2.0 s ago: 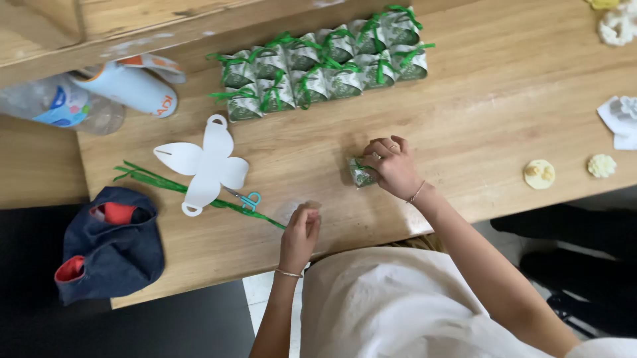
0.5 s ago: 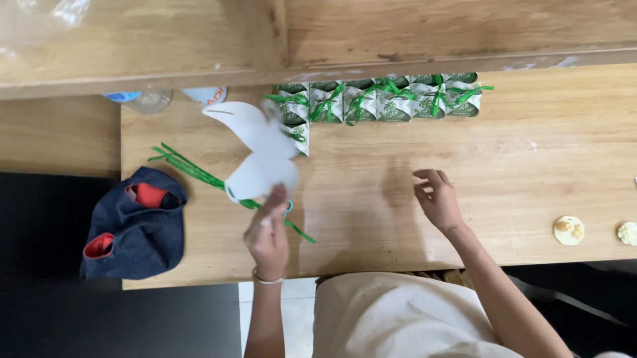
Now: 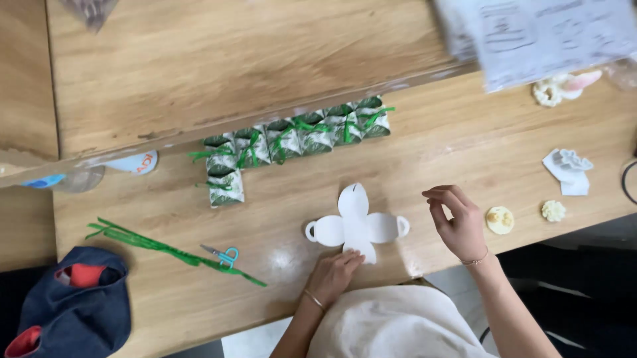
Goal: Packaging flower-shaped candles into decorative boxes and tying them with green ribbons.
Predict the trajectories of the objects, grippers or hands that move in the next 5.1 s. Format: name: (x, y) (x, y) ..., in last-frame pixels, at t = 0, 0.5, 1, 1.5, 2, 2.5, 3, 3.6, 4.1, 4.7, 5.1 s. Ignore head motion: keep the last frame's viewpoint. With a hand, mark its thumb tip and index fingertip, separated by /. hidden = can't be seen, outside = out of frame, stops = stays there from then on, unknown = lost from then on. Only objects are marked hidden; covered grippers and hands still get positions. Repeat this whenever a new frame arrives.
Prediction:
small printed plastic bag: (552, 35) (552, 35) (532, 16) (595, 10) (578, 89) (396, 195) (328, 241) (334, 254) (340, 239) (341, 227) (341, 201)
left hand: (356, 265)/(361, 258) (409, 218)/(401, 179) (446, 81)/(495, 6) (457, 25)/outside (613, 169)/(513, 58) (384, 224)/(332, 164) (318, 219)/(290, 190) (325, 248)/(314, 195) (348, 239)/(320, 185) (333, 204)/(328, 204) (345, 212)/(341, 211)
right hand: (433, 200)/(426, 193) (517, 100)/(588, 60) (497, 62)/(496, 36) (543, 50)/(535, 53) (572, 106)/(556, 80) (400, 184)/(404, 180) (339, 229)/(339, 207) (345, 205)/(341, 210) (344, 209)/(346, 208) (350, 206)/(361, 199) (358, 209)/(361, 204)

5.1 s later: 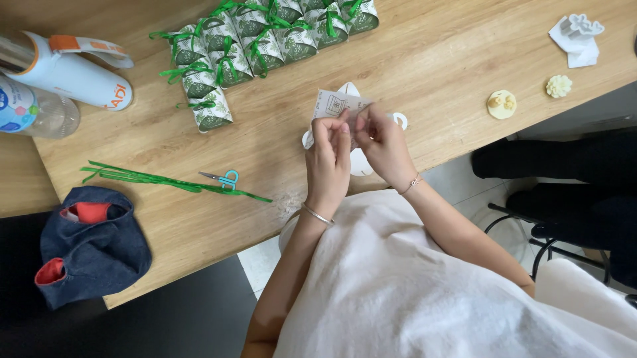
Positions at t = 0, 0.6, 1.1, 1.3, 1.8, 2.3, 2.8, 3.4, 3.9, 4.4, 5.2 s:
small printed plastic bag: (340, 114) (375, 162) (385, 148) (393, 141) (401, 139) (393, 135) (331, 162) (307, 173) (315, 160) (307, 148) (308, 155)
cream flower-shaped candle: (558, 87) (558, 87) (558, 87) (549, 107) (531, 109) (468, 39) (403, 40) (365, 63) (350, 85) (320, 123) (319, 131)
left hand: (347, 127)/(342, 128) (390, 204)/(376, 121) (398, 168)/(387, 114) (410, 157)/(393, 104) (420, 153)/(396, 104) (411, 152)/(385, 98) (351, 176)/(316, 131) (327, 187)/(292, 139) (332, 178)/(299, 125) (327, 162)/(283, 103) (337, 171)/(314, 104)
right hand: (359, 128)/(362, 122) (357, 171)/(360, 154) (433, 131)/(422, 124) (531, 112)/(550, 97) (512, 117)/(542, 103) (451, 61)/(464, 29) (422, 37)/(411, 17) (389, 62)/(380, 50) (374, 76)/(356, 67) (339, 106)/(328, 104) (329, 140)/(324, 128)

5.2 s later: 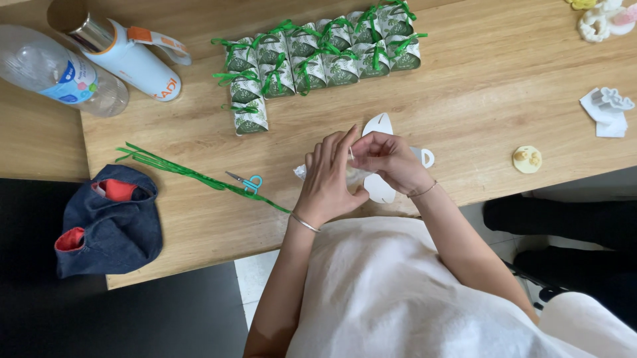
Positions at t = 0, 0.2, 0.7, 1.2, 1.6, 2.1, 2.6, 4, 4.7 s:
small printed plastic bag: (338, 171) (334, 151) (343, 158) (340, 149) (354, 166) (368, 147) (359, 143) (373, 166) (380, 194)
cream flower-shaped candle: (352, 152) (351, 153) (352, 153) (331, 153) (354, 177) (364, 159) (364, 150) (384, 171) (383, 191)
left hand: (363, 190)/(354, 126) (328, 148)/(284, 121) (347, 164)/(347, 150) (342, 155)/(345, 144) (343, 162)/(350, 150) (360, 148)/(353, 121) (349, 138)/(334, 110) (370, 175)/(370, 152) (372, 190)/(364, 171)
right hand: (359, 162)/(357, 150) (370, 153)/(365, 142) (372, 144)/(371, 145) (356, 172)/(360, 120) (377, 164)/(372, 140) (397, 137)/(419, 87) (386, 132)/(392, 108) (370, 180)/(379, 138) (381, 206)/(376, 182)

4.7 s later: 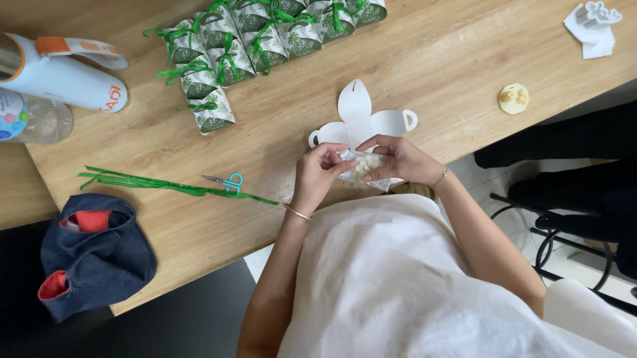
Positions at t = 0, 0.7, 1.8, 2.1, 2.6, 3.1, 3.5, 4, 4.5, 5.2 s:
petal-flap folding gift box, white inside and green outside: (360, 127) (360, 127) (362, 127) (360, 126) (362, 131) (359, 134) (347, 134) (349, 132) (352, 130) (353, 128)
small printed plastic bag: (364, 167) (358, 140) (359, 130) (359, 130) hidden hidden hidden hidden hidden hidden
cream flower-shaped candle: (366, 164) (363, 139) (358, 130) (360, 130) hidden hidden hidden hidden hidden hidden
left hand: (355, 164)/(344, 145) (350, 144)/(318, 124) (353, 137)/(333, 118) (354, 137)/(342, 118) (363, 150)/(352, 110) (368, 152)/(353, 115) (325, 131)/(315, 107) (348, 140)/(343, 116) (351, 141)/(348, 118) (352, 135)/(352, 125)
right hand: (367, 180)/(358, 155) (367, 148)/(370, 126) (355, 141)/(404, 97) (359, 140)/(381, 99) (365, 143)/(367, 131) (365, 138)/(368, 132) (361, 130)/(361, 127) stops

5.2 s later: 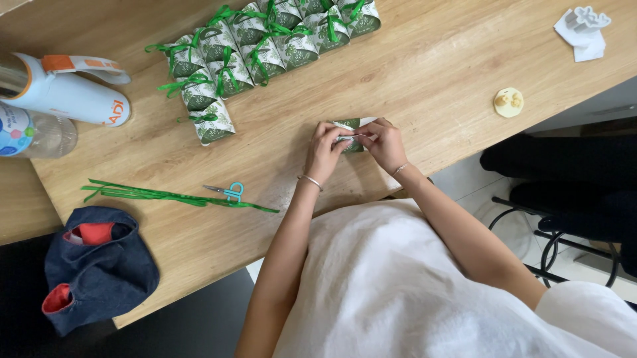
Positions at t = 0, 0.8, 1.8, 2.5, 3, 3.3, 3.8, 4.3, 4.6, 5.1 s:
green ribbon strand: hidden hidden hidden hidden (184, 198) (187, 187) (291, 195) (319, 185) (326, 185) (324, 187)
left hand: (350, 142)/(349, 132) (349, 138)/(344, 131) (346, 137)/(346, 130) (325, 154)/(320, 136) (259, 214)/(257, 202) (269, 187)/(266, 186) (361, 154)/(362, 154) (330, 116)/(334, 112) (337, 124)/(341, 119) (340, 135)/(338, 132)
right hand: (356, 137)/(357, 131) (366, 142)/(361, 129) (350, 144)/(349, 122) (344, 139)/(342, 133) (351, 141)/(349, 134) (360, 146)/(359, 122) (372, 144)/(363, 144) (362, 129)/(361, 136) (348, 130)/(351, 133) (349, 134)/(350, 134)

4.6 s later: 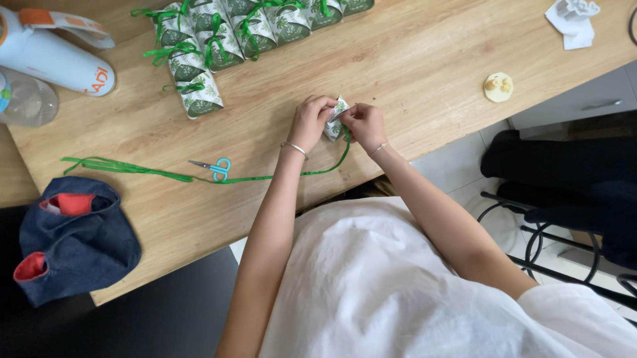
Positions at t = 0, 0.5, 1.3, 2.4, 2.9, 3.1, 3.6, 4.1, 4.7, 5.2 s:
petal-flap folding gift box, white inside and green outside: (335, 119) (337, 120) (335, 116) (336, 143) stops
green ribbon strand: (317, 172) (314, 174) (335, 153) (343, 105) (331, 118) (344, 118) (354, 136) (356, 141) (345, 125) (344, 108)
left hand: (330, 109)/(334, 103) (333, 121)/(331, 117) (330, 113)/(326, 109) (333, 98)/(309, 71) (325, 86)/(306, 65) (341, 93)/(327, 71) (359, 114)/(355, 107) (364, 128)/(359, 123) (346, 102)/(334, 84) (373, 91)/(365, 80)
right hand: (341, 115)/(344, 119) (341, 120)/(343, 120) (351, 128)/(344, 114) (355, 112)/(356, 104) (365, 85)/(346, 82) (367, 84)/(368, 62) (365, 124)/(353, 57) (363, 144)/(344, 72) (375, 113)/(369, 114) (362, 121)/(354, 119)

